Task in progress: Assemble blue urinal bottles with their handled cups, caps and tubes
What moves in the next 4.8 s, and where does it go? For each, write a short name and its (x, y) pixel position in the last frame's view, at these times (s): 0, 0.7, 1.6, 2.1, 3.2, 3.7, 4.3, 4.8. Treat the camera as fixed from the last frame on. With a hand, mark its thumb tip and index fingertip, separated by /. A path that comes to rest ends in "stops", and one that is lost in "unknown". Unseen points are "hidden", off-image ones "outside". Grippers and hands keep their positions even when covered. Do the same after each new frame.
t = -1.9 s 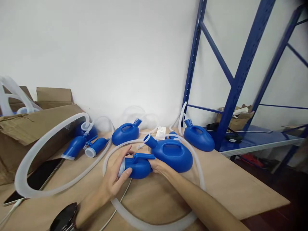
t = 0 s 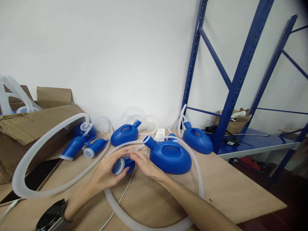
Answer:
small blue handled cup: (124, 166) (124, 163) (130, 169) (129, 167) (128, 167) (129, 164) (97, 146) (106, 148)
translucent corrugated tube with cap: (152, 229) (152, 229) (152, 229) (152, 229) (152, 229) (152, 229) (152, 229) (147, 220)
left hand: (126, 164)/(130, 152) (126, 163)/(125, 142) (129, 172)/(136, 153) (128, 170)/(131, 155) (122, 170)/(127, 169) (121, 166)/(132, 162) (88, 143)/(86, 146) (96, 143)/(97, 144)
right hand: (130, 153)/(127, 159) (127, 155)/(125, 154) (138, 146)/(131, 158) unknown

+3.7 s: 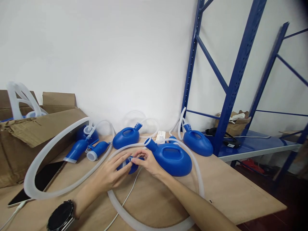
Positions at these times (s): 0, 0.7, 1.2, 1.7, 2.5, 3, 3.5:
small blue handled cup: (131, 166) (99, 149) (109, 151) (115, 155) (114, 156) (115, 159) (116, 162)
large blue urinal bottle: (172, 160) (172, 160) (172, 160) (172, 160) (175, 163) (176, 165) (178, 167)
translucent corrugated tube with cap: (154, 230) (154, 230) (149, 221) (149, 221) (149, 223) stops
left hand: (124, 168)/(134, 164) (91, 146)/(89, 149) (99, 146)/(99, 147) (106, 149)/(106, 148) (98, 142)/(109, 141) unknown
right hand: (131, 159)/(133, 157) (127, 177)/(128, 165) (139, 158)/(138, 147) (135, 157)/(132, 156) (135, 157)/(135, 158) (133, 157)/(134, 158) (137, 161)/(133, 159)

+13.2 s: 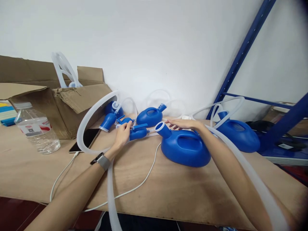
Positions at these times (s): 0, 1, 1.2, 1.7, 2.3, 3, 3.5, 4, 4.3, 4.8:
small blue handled cup: (138, 133) (149, 137) stops
large blue urinal bottle: (185, 148) (184, 148) (186, 147) (189, 146) (190, 144) (191, 142) stops
translucent corrugated tube with cap: hidden (171, 224) (172, 224) (162, 221) (181, 222) (200, 217) (180, 217) (181, 213) stops
left hand: (132, 120)/(131, 129) (147, 134)/(145, 136) (148, 136)/(146, 135) (142, 139)/(146, 136) (145, 133)/(145, 133) (133, 112)/(135, 108) (141, 107)/(137, 113) (137, 102)/(129, 110) (143, 107)/(133, 112) (140, 104)/(132, 111)

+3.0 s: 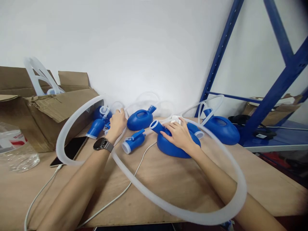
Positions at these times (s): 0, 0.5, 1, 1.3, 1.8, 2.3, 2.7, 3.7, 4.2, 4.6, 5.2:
large blue urinal bottle: (178, 142) (178, 141) (178, 141) (178, 141) (178, 142) (178, 143) (176, 145) (179, 153) stops
translucent corrugated tube with cap: (190, 216) (169, 220) (167, 215) (168, 214) (171, 213) (174, 219) (175, 225) (188, 222) (194, 221) (195, 215) (196, 215)
left hand: (122, 116)/(124, 112) (129, 111)/(125, 117) (124, 107)/(116, 115) (130, 111)/(121, 117) (127, 108)/(120, 115) (145, 122)/(145, 121) (152, 133)/(152, 127) unknown
right hand: (162, 131)/(162, 126) (166, 128)/(163, 126) (167, 128)/(162, 125) (166, 128)/(165, 123) (166, 128)/(171, 128) (165, 128)/(170, 127) (163, 130)/(170, 134) (164, 147)/(164, 126) (168, 147)/(169, 115) (168, 146)/(166, 119) (168, 145)/(164, 121)

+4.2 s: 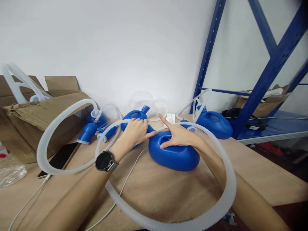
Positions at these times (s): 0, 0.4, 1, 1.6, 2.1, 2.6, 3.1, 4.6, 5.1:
translucent corrugated tube with cap: (178, 225) (180, 219) (179, 220) (167, 220) (167, 220) (143, 216) (133, 219) (135, 225) (132, 225)
left hand: (157, 131)/(144, 128) (157, 128)/(146, 127) (153, 133)/(147, 124) (143, 137)/(138, 137) (144, 137)/(136, 136) (156, 128)/(155, 125) (154, 130)/(152, 133) stops
right hand: (161, 146)/(161, 114) (160, 146)/(157, 119) (160, 145)/(155, 121) (159, 145)/(152, 130) (159, 145)/(152, 128) (160, 145)/(153, 134) (161, 147)/(153, 136) stops

